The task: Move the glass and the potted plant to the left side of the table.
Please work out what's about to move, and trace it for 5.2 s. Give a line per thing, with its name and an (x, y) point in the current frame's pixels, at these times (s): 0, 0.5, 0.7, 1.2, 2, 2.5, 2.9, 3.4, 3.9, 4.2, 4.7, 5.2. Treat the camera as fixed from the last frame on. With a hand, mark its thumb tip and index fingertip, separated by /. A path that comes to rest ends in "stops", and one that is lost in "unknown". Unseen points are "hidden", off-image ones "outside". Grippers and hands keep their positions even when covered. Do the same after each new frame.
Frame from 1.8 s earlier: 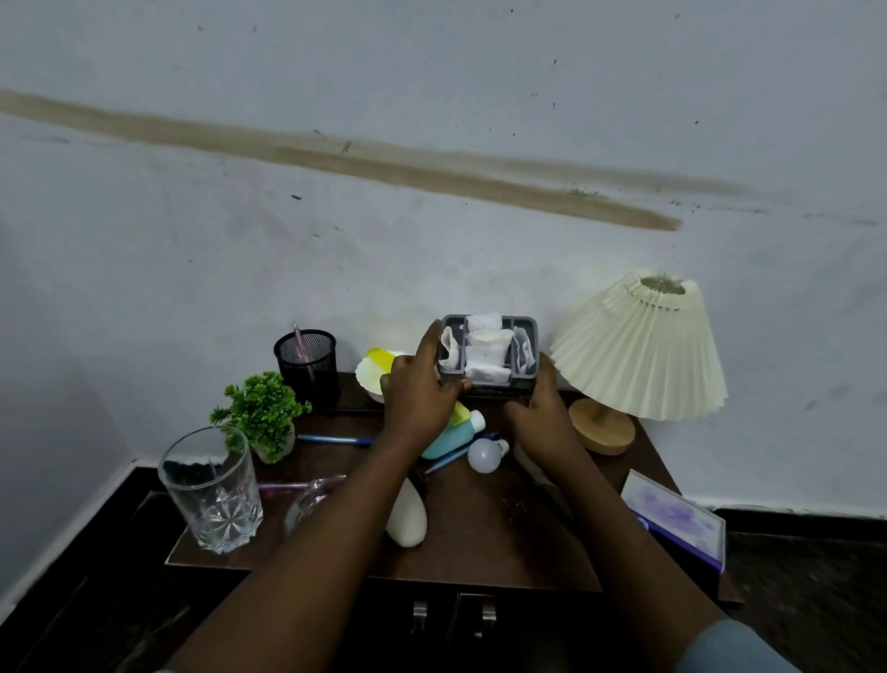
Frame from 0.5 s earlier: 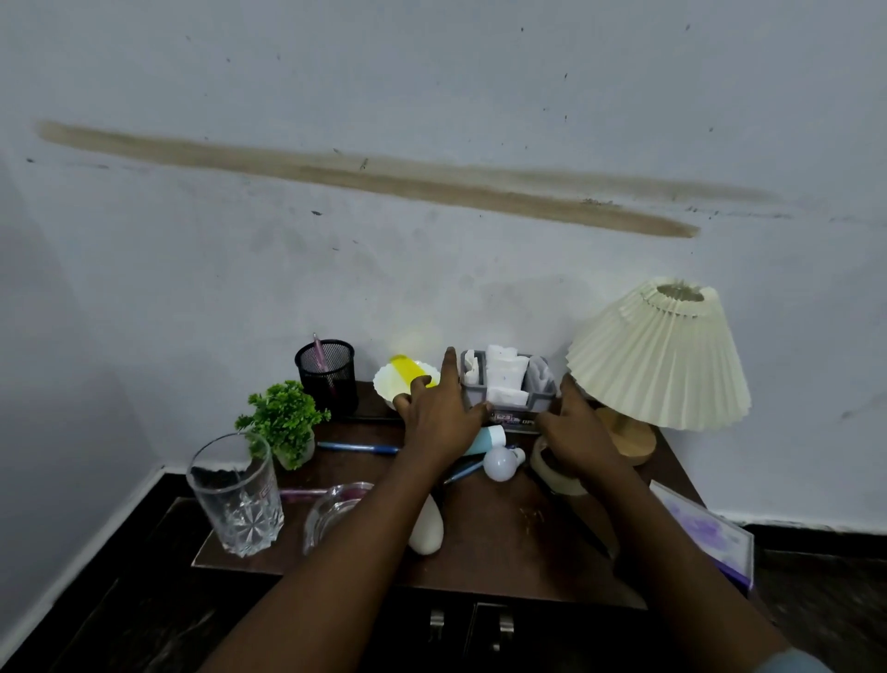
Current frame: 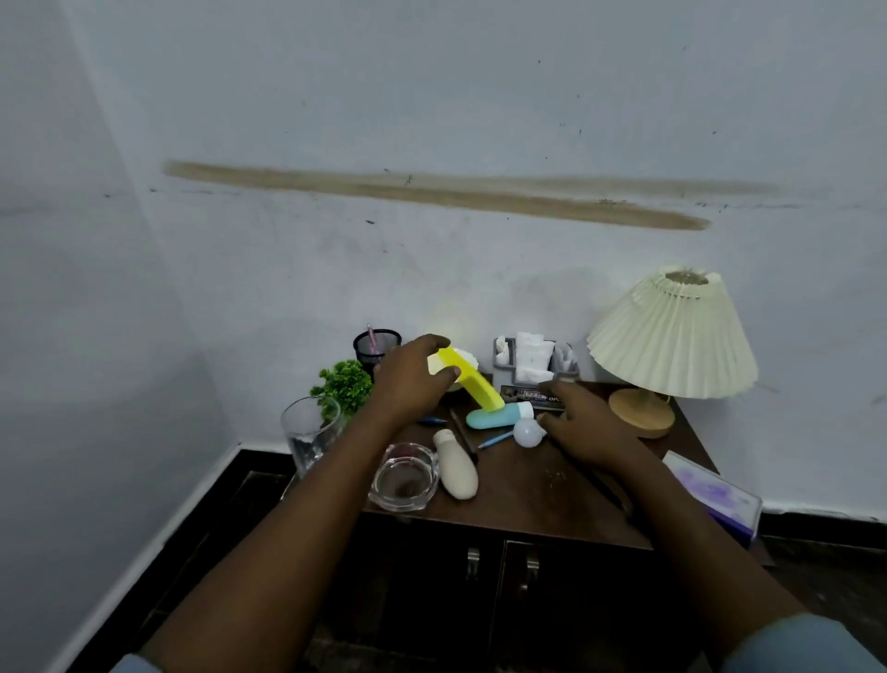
clear drinking glass: (312, 430) (317, 443) (315, 447) (318, 443) (403, 444) (400, 446) (400, 446) (354, 439) (323, 441) stops
round glass ashtray: (405, 476) (405, 476) (405, 476) (405, 476) (405, 476) (405, 476) (391, 482) (353, 471) (324, 474) stops
small green potted plant: (342, 390) (342, 390) (342, 390) (342, 390) (342, 390) (342, 390) (342, 390) (342, 390) (342, 390) (342, 390) (416, 352) (456, 357)
left hand: (457, 368)/(446, 340) (330, 389)/(330, 372) (326, 407)/(315, 378) (341, 445)/(315, 391) (423, 453)/(403, 397) (317, 422)/(315, 426) (345, 452)/(340, 452) (320, 449)/(323, 456) (294, 461)/(297, 463) (287, 437)/(295, 440) (357, 348)/(358, 332) (460, 398)/(440, 358)
right hand: (542, 415)/(539, 382) (443, 416)/(433, 401) (422, 425)/(410, 413) (434, 447)/(438, 433) (456, 455)/(454, 425) (441, 456)/(443, 468) (428, 470)/(421, 476) (388, 464)/(387, 460) (385, 433)/(385, 424) (346, 409)/(335, 356) (429, 366)/(434, 342) (480, 363)/(487, 332)

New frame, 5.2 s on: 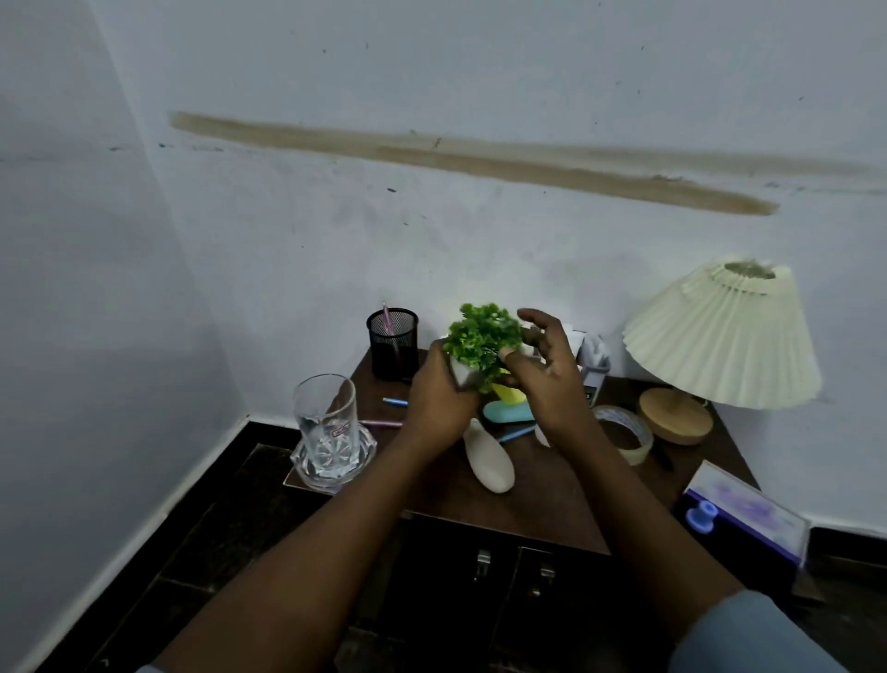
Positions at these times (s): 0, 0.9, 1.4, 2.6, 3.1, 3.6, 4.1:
small green potted plant: (481, 344) (431, 339) (447, 335) (473, 334) (458, 346) (467, 342) (473, 335)
yellow comb: (509, 394) (513, 398) (527, 452) stops
left hand: (482, 388)/(462, 343) (458, 370)/(434, 352) (470, 365)/(438, 342) (452, 380)/(448, 366) (449, 380)/(431, 347) (461, 372)/(447, 362) (466, 368)/(451, 363)
right hand: (507, 353)/(517, 319) (543, 423)/(540, 405) (542, 441)/(545, 422) (487, 337)/(485, 316) (480, 345)/(475, 311) (506, 355)/(493, 330) (526, 378)/(505, 365)

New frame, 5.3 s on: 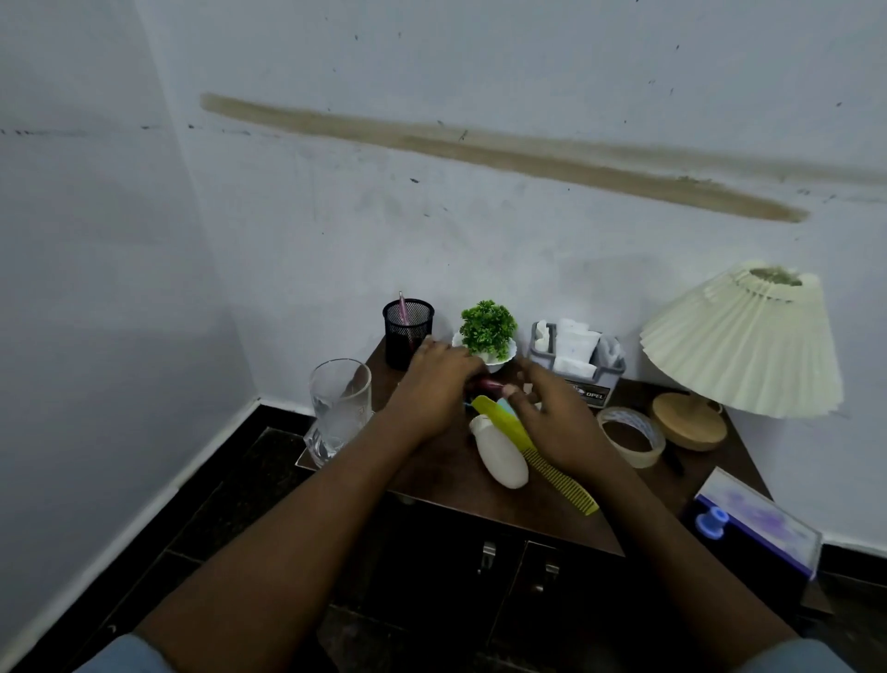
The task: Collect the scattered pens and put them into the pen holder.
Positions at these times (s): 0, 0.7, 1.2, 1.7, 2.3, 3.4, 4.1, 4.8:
pink pen: (492, 384) (553, 368) (548, 385) (568, 381) (553, 388) (575, 377) (577, 382) (610, 377)
blue pen: hidden (460, 403) (504, 388) (547, 371) (546, 382) (573, 360) (576, 372) (609, 365)
black pen: hidden (471, 388) (475, 389) (478, 391) (493, 366) (563, 367) (569, 365) (599, 365)
slim silver pen with dark tip: hidden hidden hidden hidden hidden (464, 389) (545, 338) (545, 350)
left hand: (465, 389)/(480, 377) (437, 403)/(445, 395) (471, 377)/(492, 364) (443, 396)/(461, 383) (487, 372)/(496, 362) (445, 374)/(449, 371) (505, 363)/(508, 360) (506, 354)/(507, 348)
right hand: (509, 384)/(501, 373) (553, 365)/(537, 366) (527, 365)/(507, 369) (545, 365)/(528, 366) (529, 359)/(504, 361) (541, 364)/(535, 376) (556, 343)/(533, 346) (585, 345)/(566, 342)

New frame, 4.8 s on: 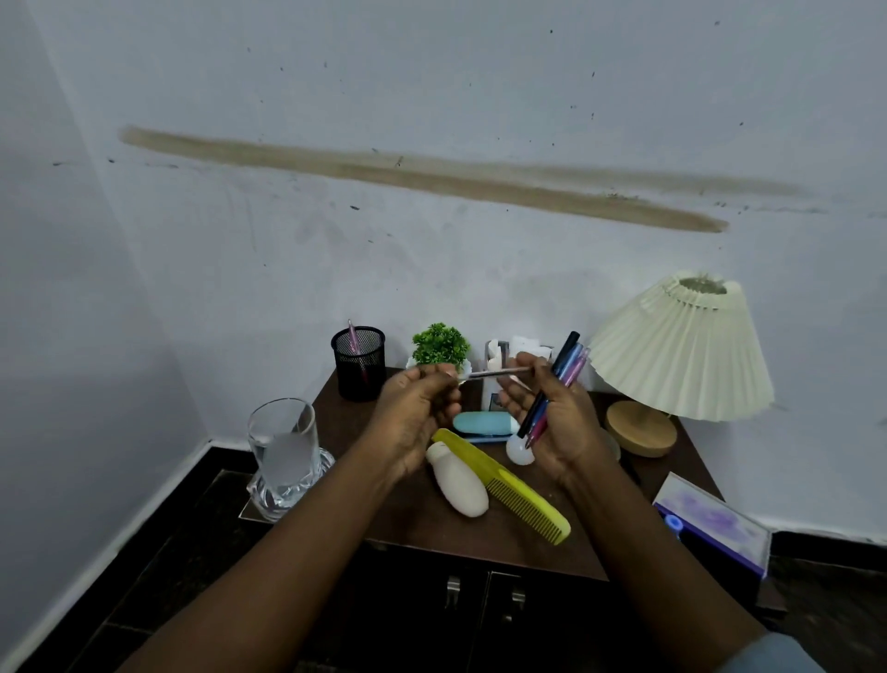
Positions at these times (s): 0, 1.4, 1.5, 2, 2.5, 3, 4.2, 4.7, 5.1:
yellow comb: (502, 486) (438, 488) (439, 481) stops
cream bottle: (459, 480) (368, 433) (385, 453) stops
pink pen: (560, 394) (577, 429) (597, 410) (618, 392) (570, 424) (607, 426) (761, 456) (704, 449) (590, 443)
blue pen: (559, 382) (566, 423) (585, 404) (609, 386) (562, 406) (595, 413) (749, 444) (692, 437) (577, 429)
black pen: (549, 383) hidden hidden (595, 377) (548, 414) (578, 418) (736, 447) (679, 443) (563, 441)
long black pen: hidden hidden hidden (588, 377) (540, 428) (570, 423) (726, 458) (670, 451) hidden
light blue pen: (488, 440) (488, 440) (488, 440) (481, 436) (473, 426) (570, 429) (714, 433) (661, 445) (554, 458)
dark pen with purple tip: hidden hidden hidden hidden hidden hidden hidden (601, 443) (542, 449)
left hand: (456, 379)/(456, 373) (450, 447)/(436, 448) (457, 436)/(451, 434) (458, 428)/(464, 413) (459, 371)/(448, 344) (505, 382)/(497, 369) (643, 453)/(671, 444) (571, 392)/(567, 370) (528, 392)/(521, 372)
right hand: (533, 364)/(516, 361) (564, 443)/(575, 450) (576, 419)/(579, 437) (573, 382)/(579, 405) (521, 406)/(509, 419) (556, 409)/(540, 416) (699, 427)/(697, 431) (647, 430)/(627, 430) (539, 433)/(519, 437)

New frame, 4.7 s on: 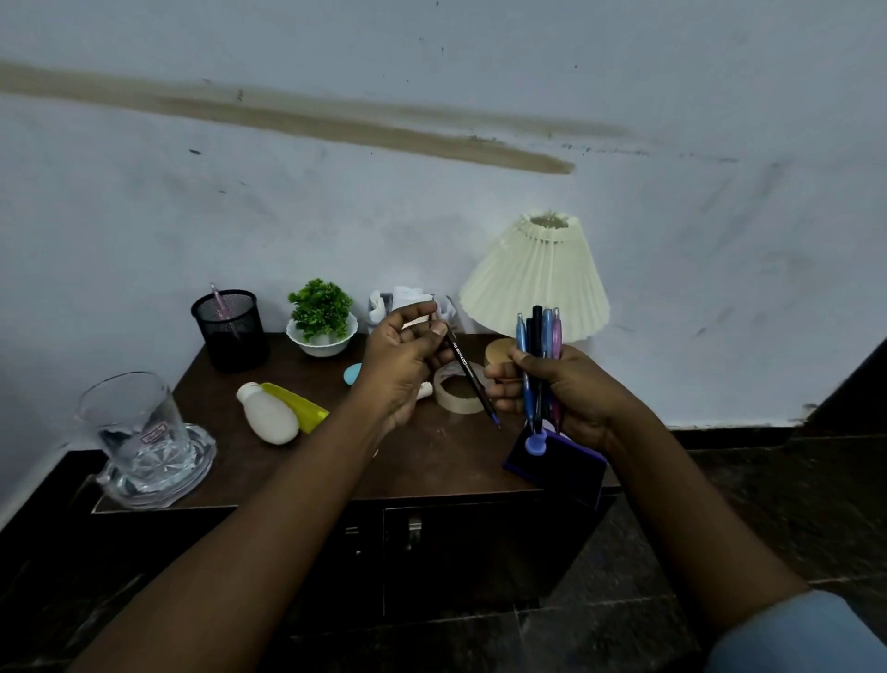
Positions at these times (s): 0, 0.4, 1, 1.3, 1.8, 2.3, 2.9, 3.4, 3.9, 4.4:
black mesh pen holder: (230, 330) (230, 330) (230, 330) (229, 325) (227, 317) (358, 369) (432, 432) stops
pink pen: (557, 365) (462, 374) (350, 371) (355, 354) (407, 344) (505, 322) (496, 342) (479, 345) (474, 351) (456, 400)
blue pen: (547, 357) (450, 363) (339, 364) (344, 346) (399, 337) (498, 311) (490, 335) (475, 334) (475, 331) (445, 401)
black pen: (538, 364) (438, 376) (326, 376) (332, 356) (386, 344) (484, 309) (478, 331) (457, 344) hidden hidden
light blue pen: (524, 368) (431, 393) (311, 390) (315, 366) (370, 350) (466, 317) (458, 341) (439, 356) (419, 387) (419, 380)
dark pen with purple tip: (470, 372) (420, 385) (302, 393) (310, 367) (365, 350) (459, 313) (452, 336) (433, 352) hidden hidden
left hand: (444, 331)/(439, 309) (402, 335)/(394, 316) (298, 339)/(294, 328) (235, 272)/(220, 250) (246, 322)/(221, 315) (371, 369)/(354, 367) (460, 443)/(406, 357) (433, 403)/(415, 375) (418, 403)/(418, 379) (423, 397)/(421, 362)
right hand: (511, 355)/(497, 359) (414, 372)/(399, 379) (302, 380)/(287, 380) (311, 353)/(299, 351) (366, 340)/(353, 335) (462, 306)/(450, 299) (457, 323)/(443, 322) (435, 335)/(433, 327) (431, 332)/(435, 323) (465, 306)/(442, 317)

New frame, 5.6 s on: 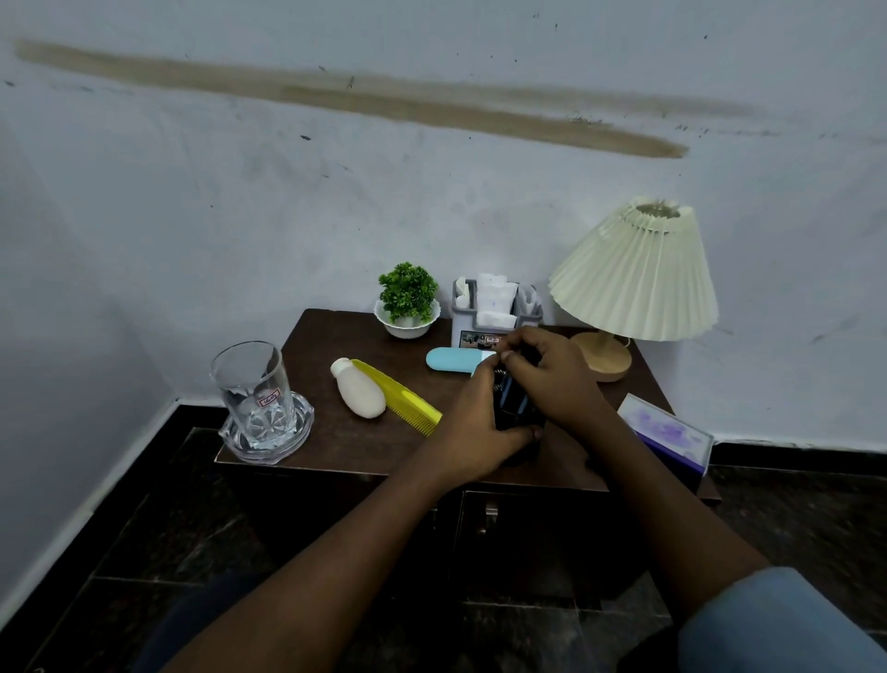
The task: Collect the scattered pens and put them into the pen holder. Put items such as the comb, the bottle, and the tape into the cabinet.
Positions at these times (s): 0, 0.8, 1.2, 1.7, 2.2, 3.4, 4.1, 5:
black mesh pen holder: (514, 413) (507, 411) (488, 400) (477, 392) (442, 365) (333, 308) (329, 298) (331, 290)
blue pen: hidden (534, 379) (512, 360) (495, 351) (452, 331) (351, 289) (347, 279) (346, 273)
light blue pen: hidden (494, 369) (473, 358) (465, 348) (430, 324) (316, 287) (315, 276) (312, 266)
left hand: (538, 429)/(511, 355) (535, 421)/(498, 351) (516, 407)/(477, 340) (508, 394)/(462, 329) (468, 370)/(428, 315) (360, 310)/(290, 279) (351, 315)/(309, 294) (368, 301)/(304, 281)
right hand: (508, 355)/(498, 351) (528, 309)/(510, 323) (515, 342)/(521, 344) (509, 337)/(508, 335) (483, 347)/(460, 303) (438, 366)/(423, 356) (430, 375)/(420, 368) (509, 349)/(486, 331)

